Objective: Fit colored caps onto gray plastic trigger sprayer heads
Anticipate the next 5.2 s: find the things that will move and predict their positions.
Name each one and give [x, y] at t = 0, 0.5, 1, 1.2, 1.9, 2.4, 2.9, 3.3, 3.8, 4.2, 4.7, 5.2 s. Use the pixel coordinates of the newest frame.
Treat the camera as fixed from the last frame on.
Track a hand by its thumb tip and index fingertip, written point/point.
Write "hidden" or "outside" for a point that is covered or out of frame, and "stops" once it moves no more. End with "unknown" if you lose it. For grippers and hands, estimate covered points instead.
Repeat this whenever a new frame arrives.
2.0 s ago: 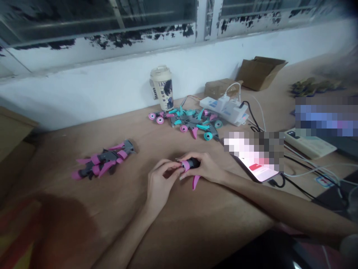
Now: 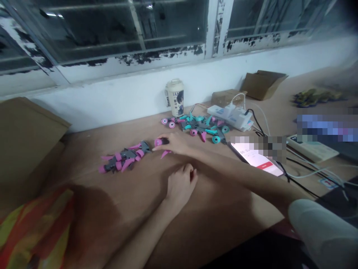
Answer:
gray and pink trigger sprayer head: [164, 143] [154, 158] stops
gray and pink trigger sprayer head: [201, 132] [201, 134] [202, 135] [203, 138] [194, 165] [194, 166] [194, 167] [193, 169] [197, 158] [195, 163] [195, 165] [194, 168]
small white round gasket: hidden hidden hidden hidden hidden hidden hidden hidden [183, 156] [189, 160] [191, 162] [190, 164]
left hand: [193, 172]/[192, 176] [192, 172]/[192, 173] [191, 172]/[192, 170] [190, 169]/[191, 168] [187, 167]/[187, 158] [188, 166]/[188, 159] [188, 165]/[189, 159] [186, 164]/[188, 168] [178, 155]/[181, 158] [188, 160]/[186, 166] [189, 165]/[187, 165] [189, 166]/[186, 171]
right hand: [154, 149]/[157, 143] [176, 137]/[174, 134] [196, 140]/[193, 133] [201, 142]/[195, 139] [188, 169]/[183, 162] [188, 171]/[184, 162] [190, 170]/[186, 163] [191, 167]/[187, 160] [193, 162]/[191, 155] [190, 167]/[188, 157] [191, 169]/[188, 159] [191, 170]/[187, 161]

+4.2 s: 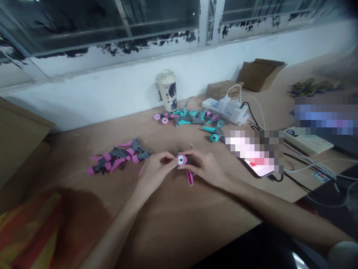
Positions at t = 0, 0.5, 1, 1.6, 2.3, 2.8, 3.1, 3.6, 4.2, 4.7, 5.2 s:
gray and pink trigger sprayer head: [143, 155] [143, 155] [143, 155] [143, 155] [143, 155] [143, 155] [143, 155] [143, 155] [138, 162] [135, 168] [139, 167]
gray and pink trigger sprayer head: [186, 163] [186, 165] [185, 168] [188, 165] [188, 161] [184, 150] [153, 144] [141, 154] [147, 149] [142, 153] [147, 152]
gray and pink trigger sprayer head: [213, 116] [213, 116] [213, 116] [213, 116] [213, 116] [213, 116] [213, 116] [213, 116] [213, 114] [211, 115] [215, 99]
small white round gasket: [181, 160] [183, 162] [181, 164] [183, 161] [185, 156] [181, 146] [149, 142] [134, 154] hidden hidden hidden
left hand: [179, 160]/[177, 166] [180, 165]/[178, 165] [180, 166]/[177, 171] [190, 168]/[188, 168] [188, 167]/[189, 161] [175, 162]/[172, 167] [183, 172]/[180, 180] [179, 168]/[179, 170] [173, 160]/[167, 150] [168, 160]/[165, 151] [172, 162]/[173, 156]
right hand: [181, 167]/[180, 157] [182, 169]/[179, 159] [182, 171]/[177, 161] [188, 165]/[183, 157] [188, 163]/[184, 154] [181, 153]/[181, 144] [151, 150]/[148, 144] [142, 147]/[141, 140] [212, 111]/[210, 112] [206, 116]/[206, 111] [205, 108]/[207, 102]

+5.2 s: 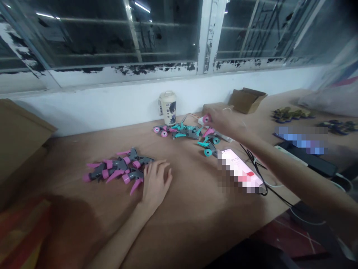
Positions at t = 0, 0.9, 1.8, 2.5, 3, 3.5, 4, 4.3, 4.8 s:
gray and pink trigger sprayer head: [210, 119] [185, 181] [185, 181] [184, 182] [187, 169] [183, 175] [184, 177] [185, 178] [187, 177]
small white round gasket: [206, 119] hidden hidden hidden [161, 160] [177, 174] [180, 176] [179, 177] hidden
left hand: [170, 172]/[170, 167] [181, 180]/[181, 181] [181, 176]/[184, 179] [179, 177]/[177, 183] [162, 163]/[162, 170] [174, 173]/[173, 180] [177, 178]/[174, 178] [177, 181]/[175, 181] [179, 178]/[180, 179]
right hand: [201, 125]/[203, 120] [179, 190]/[177, 178] [180, 184]/[177, 180] [180, 181]/[176, 176] [181, 175]/[183, 166] [179, 184]/[177, 171] [178, 185]/[177, 173] stops

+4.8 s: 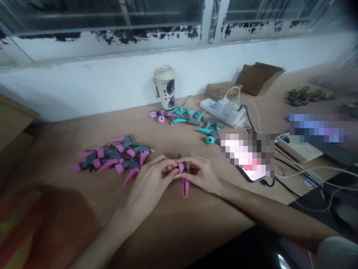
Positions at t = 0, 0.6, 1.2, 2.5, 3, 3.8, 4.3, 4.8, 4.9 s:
gray and pink trigger sprayer head: [184, 170] [184, 172] [184, 172] [180, 160] [143, 154] [172, 165] [176, 168] [148, 152] [145, 148]
small white round gasket: hidden hidden hidden [175, 157] [136, 149] [167, 164] [153, 157] [143, 153] hidden
left hand: [175, 170]/[177, 171] [177, 171]/[177, 175] [178, 169]/[177, 172] [159, 157]/[164, 163] [146, 157]/[153, 161] [167, 160]/[169, 160] [172, 168]/[176, 165] [130, 148]/[131, 142] [127, 146]/[126, 141]
right hand: [176, 179]/[176, 165] [177, 178]/[176, 165] [179, 176]/[177, 165] [176, 168]/[174, 152] [136, 161]/[134, 141] [168, 171]/[164, 162] [169, 176]/[167, 167] [142, 158]/[146, 149] [135, 155]/[140, 147]

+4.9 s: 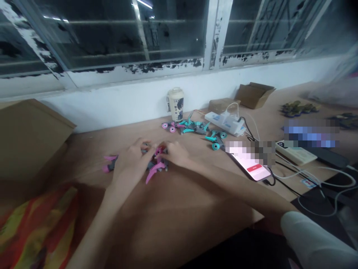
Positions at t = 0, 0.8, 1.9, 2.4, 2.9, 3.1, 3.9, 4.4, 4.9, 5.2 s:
gray and teal trigger sprayer head: [218, 143] [221, 143] [199, 164] [198, 163] [198, 164] [198, 164] [201, 163] [201, 155] [201, 158] [202, 159]
left hand: [155, 146]/[152, 143] [189, 168]/[190, 166] [196, 170]/[196, 170] [196, 169]/[193, 171] [194, 169]/[193, 172] [193, 169]/[192, 173] [189, 167]/[189, 171] [193, 157]/[193, 162] [197, 162]/[193, 166] [196, 162]/[195, 164]
right hand: [156, 156]/[159, 150] [215, 150]/[214, 141] [194, 176]/[190, 167] [194, 171]/[191, 166] [194, 172]/[192, 166] [194, 172]/[192, 168] [195, 169]/[197, 166] [197, 166]/[197, 157] stops

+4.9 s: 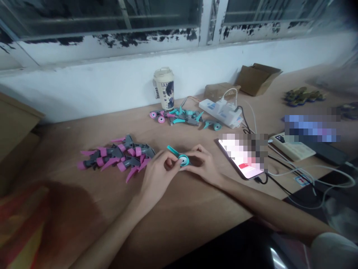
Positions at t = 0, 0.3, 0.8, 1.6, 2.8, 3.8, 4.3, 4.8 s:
gray and teal trigger sprayer head: [184, 159] [185, 161] [184, 165] [186, 164] [120, 169] [134, 180] stops
gray and teal trigger sprayer head: [214, 126] [214, 126] [214, 126] [214, 126] [214, 126] [213, 126] [194, 148] [172, 155]
left hand: [181, 161]/[176, 166] [180, 162]/[179, 163] [179, 166]/[179, 171] [182, 162]/[183, 166] [123, 139]/[127, 133] [153, 153]/[153, 143] [162, 190]/[159, 193] [123, 163]/[102, 151]
right hand: [182, 168]/[181, 156] [181, 169]/[181, 157] [181, 174]/[181, 162] [181, 171]/[183, 162] [118, 168]/[122, 146] [215, 124]/[214, 120] [188, 154]/[188, 149] [170, 158]/[167, 147]

